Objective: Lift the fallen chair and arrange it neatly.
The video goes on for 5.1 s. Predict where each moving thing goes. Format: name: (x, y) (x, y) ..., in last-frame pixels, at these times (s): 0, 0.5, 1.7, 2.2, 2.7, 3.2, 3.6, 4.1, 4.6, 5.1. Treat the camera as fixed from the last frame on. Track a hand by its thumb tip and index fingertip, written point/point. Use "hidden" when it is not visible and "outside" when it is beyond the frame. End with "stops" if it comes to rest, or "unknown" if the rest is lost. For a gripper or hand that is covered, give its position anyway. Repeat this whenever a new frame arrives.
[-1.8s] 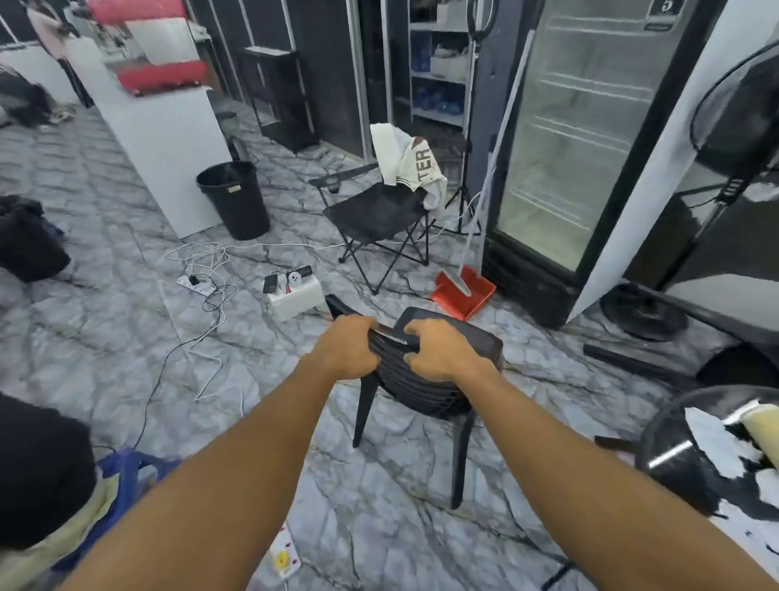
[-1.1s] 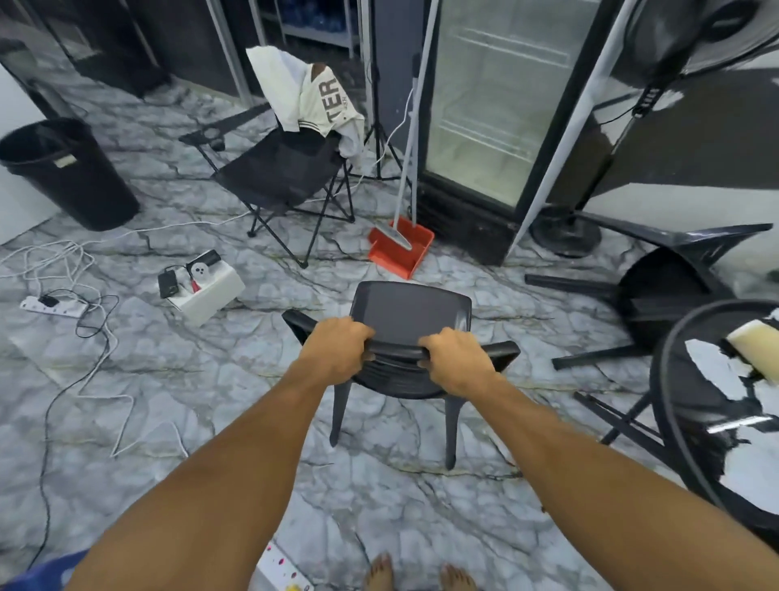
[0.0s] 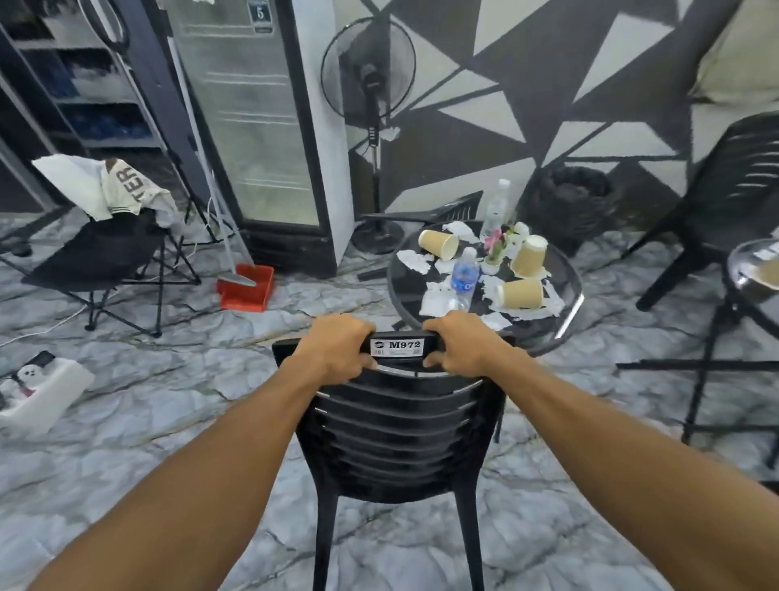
black plastic chair: (397, 426) (482, 445) (541, 175) stops
black plastic chair: (438, 217) (438, 217) (438, 217) (438, 217) (438, 217) (438, 217) (438, 217) (438, 217) (438, 217) (430, 236)
left hand: (380, 359)/(368, 339) (475, 457)/(470, 438) (763, 535)/(727, 491) outside outside/(775, 314) (696, 238)/(684, 229) (619, 198)/(609, 194) (553, 161)/(547, 162) (509, 144)/(503, 144) (486, 180)/(481, 180)
right hand: (423, 360)/(426, 342) (552, 449)/(561, 440) outside outside outside (718, 239)/(703, 231) (637, 196)/(626, 191) (566, 159)/(556, 157) (521, 143)/(513, 143) (492, 180)/(487, 180)

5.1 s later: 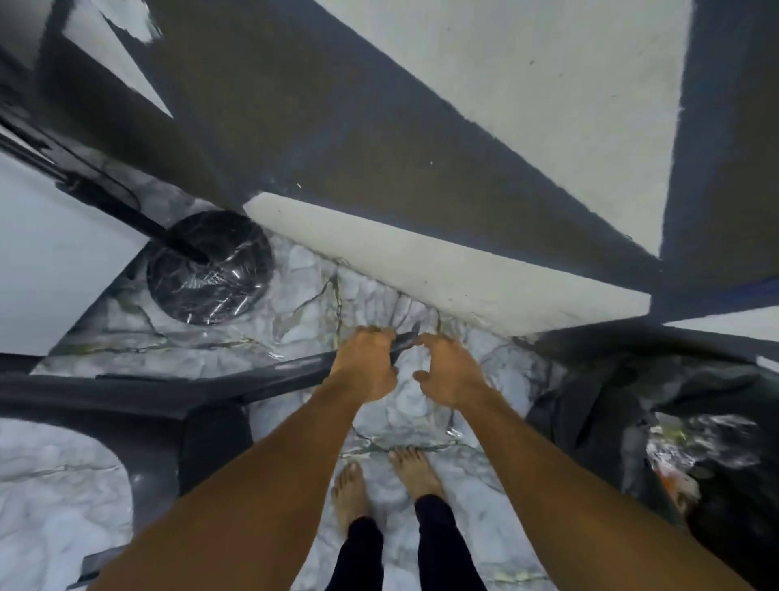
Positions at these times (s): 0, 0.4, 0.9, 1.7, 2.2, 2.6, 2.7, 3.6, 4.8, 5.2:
black plastic chair: (195, 426) (195, 431) (100, 492) outside outside outside outside outside outside outside
left hand: (394, 365)/(393, 341) (398, 352)/(404, 337) (306, 371)/(312, 365) unknown
right hand: (417, 373)/(418, 343) (419, 350)/(415, 325) (382, 358)/(364, 332) unknown

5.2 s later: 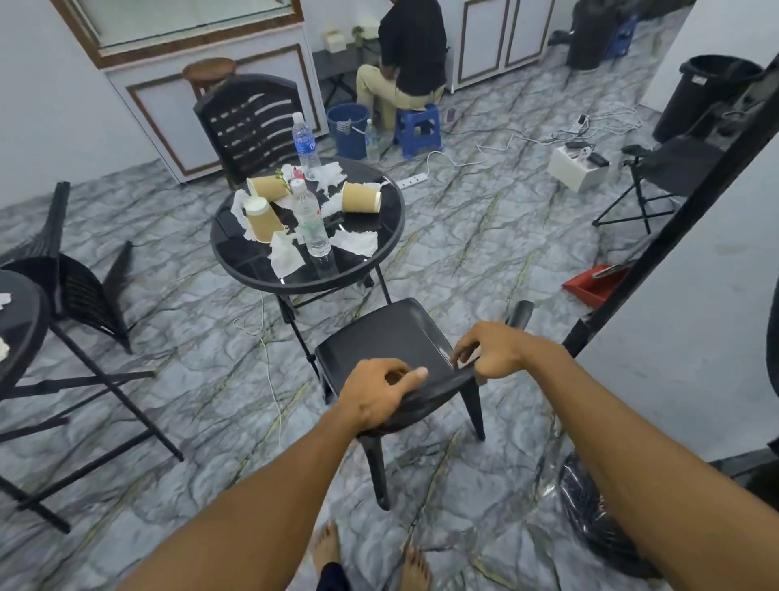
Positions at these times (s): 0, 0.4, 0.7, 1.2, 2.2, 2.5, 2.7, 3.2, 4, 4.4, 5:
black plastic chair: (399, 372) (298, 316) stops
black plastic chair: (73, 283) (73, 283) (73, 283) (73, 283) (73, 283) (73, 283) (73, 283) (4, 254) outside outside outside
left hand: (427, 369)/(411, 387) (280, 348)/(282, 324) (179, 339)/(181, 318) (96, 284)/(94, 269) outside outside outside (49, 296)/(45, 303) outside outside outside
right hand: (480, 378)/(453, 366) (311, 346)/(314, 328) (215, 316)/(215, 307) (119, 262)/(118, 252) (14, 175)/(9, 176) (0, 198)/outside (2, 215)/outside (50, 278)/(41, 287) outside outside outside

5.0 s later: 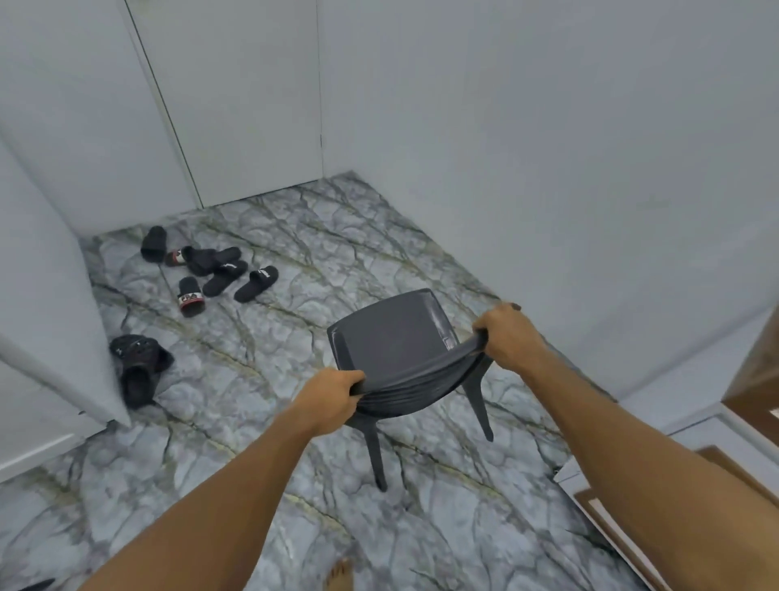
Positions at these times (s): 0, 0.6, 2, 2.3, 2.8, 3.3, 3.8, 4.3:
black plastic chair: (402, 359) (402, 367) (115, 489) (112, 491) (104, 509) (84, 521) (93, 518) (84, 531)
left hand: (354, 393)/(354, 399) (382, 293)/(366, 300) (155, 466)/(156, 479) (154, 454)/(155, 475) (136, 468)/(151, 499) (111, 498)/(121, 535) (129, 505)/(140, 519) (111, 509)/(126, 537)
right hand: (496, 349)/(492, 351) (476, 298)/(493, 298) (123, 339)/(124, 343) (118, 343)/(125, 352) (102, 354)/(104, 368) (85, 382)/(90, 386) (100, 370)/(104, 377) (87, 388)/(84, 398)

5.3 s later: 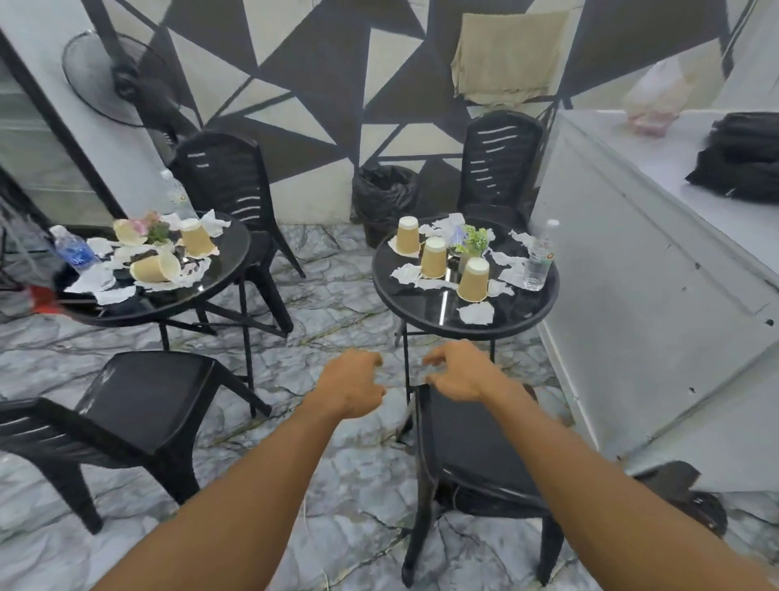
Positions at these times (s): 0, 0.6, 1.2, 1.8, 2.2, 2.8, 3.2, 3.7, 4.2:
black plastic chair: (499, 171) (499, 171) (499, 171) (499, 171) (499, 171) (499, 171) (499, 168) (487, 175) (472, 188)
left hand: (386, 385)/(378, 359) (321, 264)/(323, 256) (329, 176)/(332, 171) (364, 136)/(366, 137) (408, 115)/(412, 117) (478, 106)/(482, 105) (507, 110)/(523, 111) (510, 108)/(514, 108) (473, 117)/(481, 106)
right hand: (424, 376)/(423, 364) (342, 258)/(344, 256) (342, 174)/(345, 175) (388, 135)/(389, 140) (424, 113)/(430, 116) (480, 105)/(491, 109) (487, 113)/(504, 120) (487, 107)/(492, 107) (462, 123)/(461, 128)

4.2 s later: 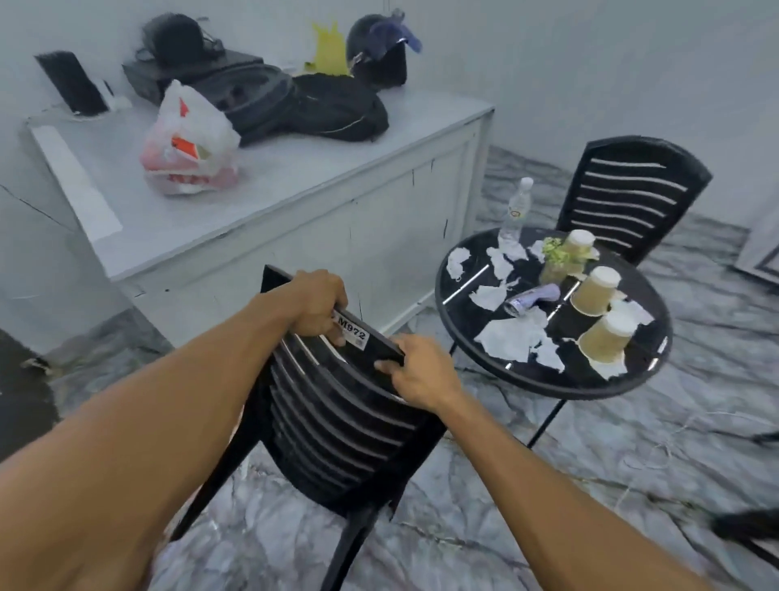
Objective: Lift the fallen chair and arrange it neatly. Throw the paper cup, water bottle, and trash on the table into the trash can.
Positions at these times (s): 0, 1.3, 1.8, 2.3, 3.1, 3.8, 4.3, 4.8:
black plastic chair: (341, 414) (403, 461) (410, 472) (405, 469) (425, 462) stops
left hand: (347, 343)/(326, 321) (306, 506)/(324, 503) (311, 494)/(328, 492) (306, 494)/(316, 498) (508, 485)/(502, 451) (650, 376)/(633, 335) (660, 322)/(636, 296) (644, 326)/(615, 303)
right hand: (376, 360)/(385, 363) (413, 563)/(408, 556) (408, 554)/(407, 544) (400, 569)/(396, 554) (594, 495)/(590, 472) (688, 368)/(677, 348) (656, 297)/(643, 281) (615, 284)/(598, 262)

